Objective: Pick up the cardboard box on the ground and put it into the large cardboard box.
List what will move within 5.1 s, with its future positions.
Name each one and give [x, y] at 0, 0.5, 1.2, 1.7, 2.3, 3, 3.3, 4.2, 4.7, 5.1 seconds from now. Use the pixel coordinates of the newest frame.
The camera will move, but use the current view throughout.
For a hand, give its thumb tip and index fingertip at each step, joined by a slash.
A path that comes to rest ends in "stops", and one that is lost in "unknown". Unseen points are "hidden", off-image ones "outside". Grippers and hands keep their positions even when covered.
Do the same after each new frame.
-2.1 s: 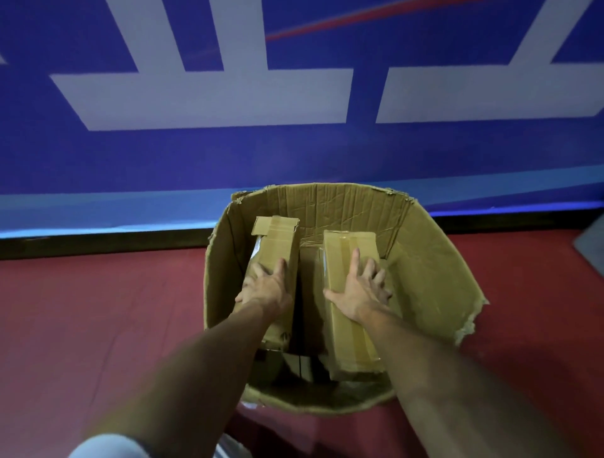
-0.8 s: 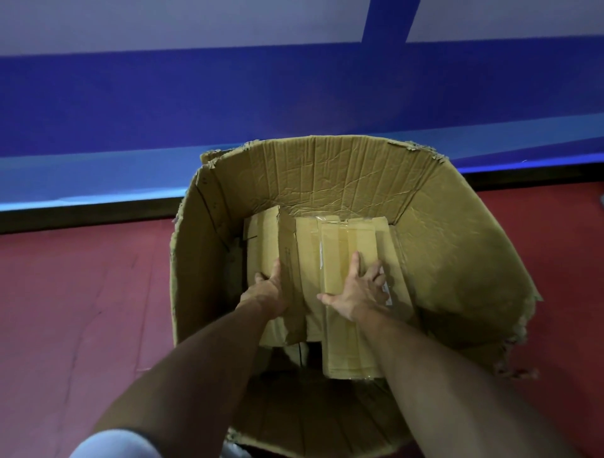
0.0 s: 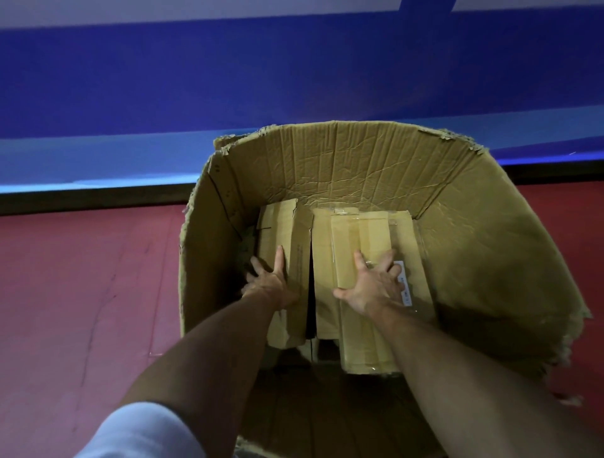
cardboard box with loose end flap: [284, 271] [283, 274] [294, 271] [298, 294] [298, 294] [298, 294] [298, 294] hidden hidden hidden
plain taped cardboard box: [365, 291] [365, 292] [402, 264] [406, 263] [440, 274] [440, 274] [440, 274] hidden hidden hidden
left hand: [301, 299]/[279, 243] [301, 299]/[289, 241] [340, 296]/[322, 249] [352, 271]/[340, 229] [398, 215]/[379, 163] unknown
right hand: [331, 289]/[358, 248] [332, 287]/[356, 246] [367, 279]/[404, 237] [376, 273]/[404, 232] [452, 223]/[465, 174] unknown

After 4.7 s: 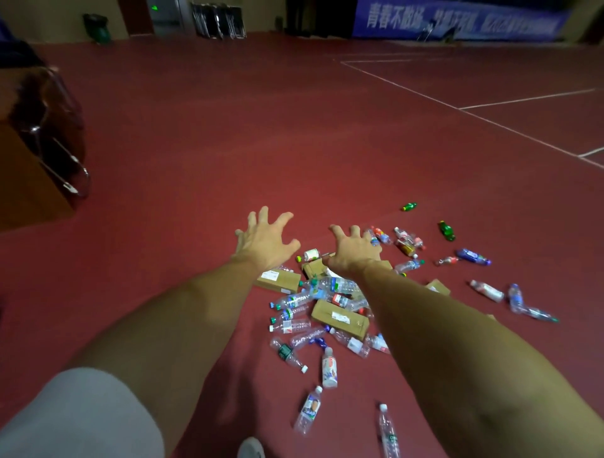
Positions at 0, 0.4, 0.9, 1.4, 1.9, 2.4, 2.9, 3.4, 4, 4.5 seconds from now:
long cardboard box with torn label: [341, 319] [341, 319] [341, 319] [341, 319] [341, 319] [341, 319] [341, 319] [340, 317] [337, 312] [321, 297]
left hand: [295, 240]/[290, 212] [288, 194]/[283, 175] [300, 171]/[294, 154] [297, 167]/[293, 154] [313, 199]/[312, 186] [321, 255]/[323, 242] [315, 292]/[315, 280] [311, 303]/[315, 289] [306, 299]/[307, 284] [297, 294]/[297, 278]
right hand: [321, 255]/[331, 224] [308, 211]/[318, 189] [320, 173]/[326, 155] [311, 172]/[318, 159] [327, 205]/[335, 192] [330, 262]/[338, 249] [319, 297]/[325, 281] [315, 317]/[319, 297] [315, 309]/[318, 289] [308, 282]/[321, 267]

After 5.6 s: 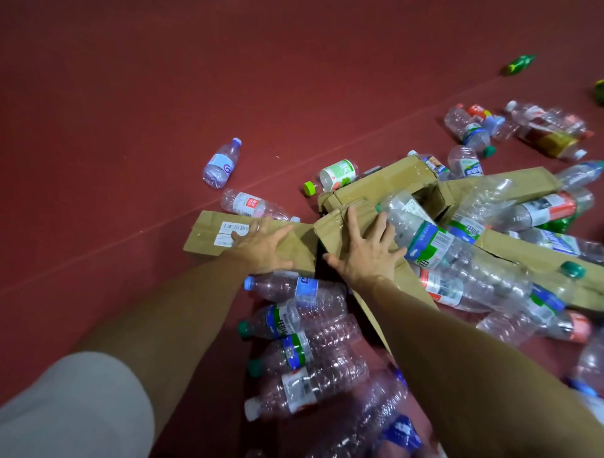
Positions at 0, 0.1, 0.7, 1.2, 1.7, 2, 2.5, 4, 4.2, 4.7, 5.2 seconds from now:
long cardboard box with white barcode label: [251, 241] [250, 240] [246, 252] [248, 265] [247, 274] [247, 277] [216, 227] hidden hidden hidden hidden
long cardboard box with torn label: [379, 279] [375, 274] [373, 270] [379, 296] [380, 299] [375, 297] [357, 240] hidden hidden hidden hidden
left hand: [293, 265]/[292, 220] [293, 264]/[292, 219] [297, 273]/[285, 225] [288, 291]/[285, 234] [289, 293]/[276, 238] [287, 296]/[275, 239] [270, 232]/[254, 173] unknown
right hand: [324, 252]/[354, 203] [321, 250]/[352, 201] [319, 256]/[350, 204] [328, 288]/[354, 225] [337, 292]/[357, 234] [334, 295]/[350, 237] [316, 228]/[338, 171] unknown

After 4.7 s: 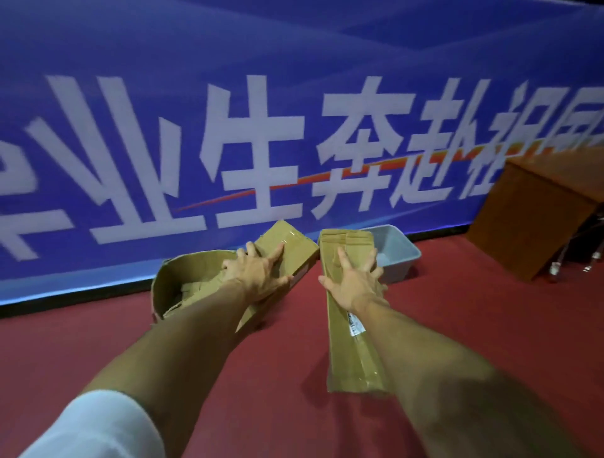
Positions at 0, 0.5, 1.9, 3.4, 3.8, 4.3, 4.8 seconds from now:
long cardboard box with white barcode label: [250, 281] [210, 252] [162, 249] [177, 287] [180, 302] [181, 303] [190, 300]
long cardboard box with torn label: [355, 308] [299, 250] [207, 246] [207, 288] [204, 296] [209, 298] [218, 299]
left hand: [293, 276]/[281, 242] [247, 238]/[227, 215] [174, 237]/[163, 225] [187, 273]/[179, 267] [193, 293]/[187, 282] [191, 301]/[187, 287] [201, 297]/[197, 285]
right hand: [320, 275]/[339, 244] [268, 233]/[274, 209] [183, 232]/[192, 221] [193, 274]/[205, 266] [202, 294]/[211, 280] [212, 297]/[212, 283] [213, 298]/[227, 284]

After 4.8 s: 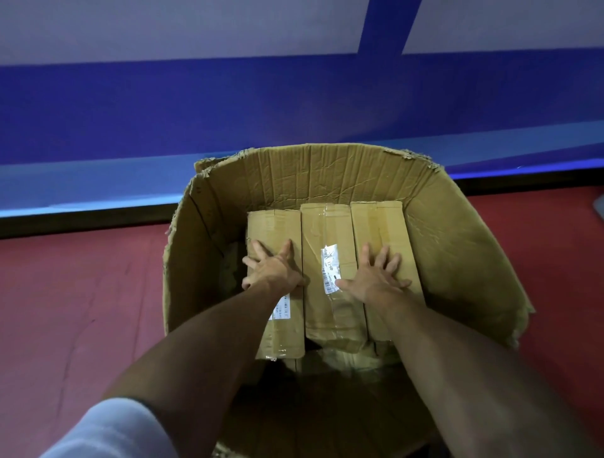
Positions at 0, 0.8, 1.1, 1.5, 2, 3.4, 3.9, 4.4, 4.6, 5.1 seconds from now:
long cardboard box with white barcode label: [277, 283] [288, 291] [286, 293] [286, 293] [286, 293] hidden hidden hidden hidden hidden
left hand: [309, 282]/[290, 239] [321, 289]/[298, 249] [327, 290]/[301, 253] [341, 250]/[315, 208] unknown
right hand: [336, 282]/[368, 243] [359, 287]/[377, 245] [362, 279]/[380, 239] [373, 248]/[381, 207] unknown

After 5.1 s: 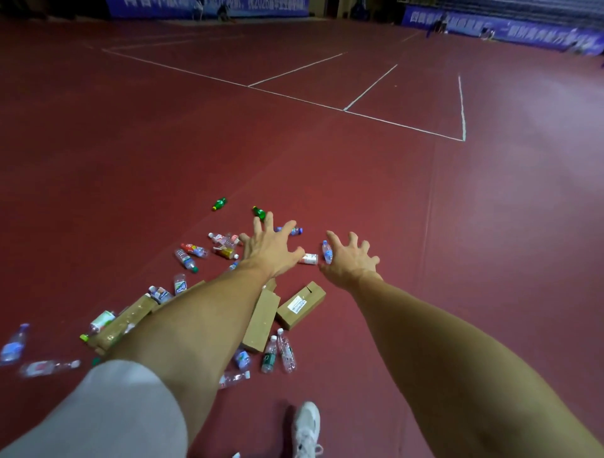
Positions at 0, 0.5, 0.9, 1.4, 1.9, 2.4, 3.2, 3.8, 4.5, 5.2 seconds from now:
long plain brown cardboard box: [261, 320] [261, 320] [261, 320] [261, 320] [261, 320] [261, 320] [257, 314] [263, 299] stops
cardboard box with large label and split flap: [301, 304] [301, 304] [301, 304] [301, 304] [301, 304] [301, 304] [301, 304] [301, 304] [300, 303] [300, 292]
left hand: [299, 247]/[293, 220] [271, 174]/[262, 157] [252, 160]/[237, 144] [255, 193]/[237, 191] [256, 286]/[242, 279] [266, 316]/[249, 307] [268, 320]/[248, 305] [276, 303]/[255, 290] [274, 307]/[252, 295] [276, 305]/[253, 295]
right hand: [319, 257]/[329, 230] [292, 178]/[292, 155] [270, 159]/[266, 140] [263, 198]/[249, 183] [264, 282]/[249, 270] [273, 310]/[252, 299] [267, 303]/[253, 288] [284, 295]/[274, 276] [304, 315]/[280, 304] [290, 297]/[286, 278]

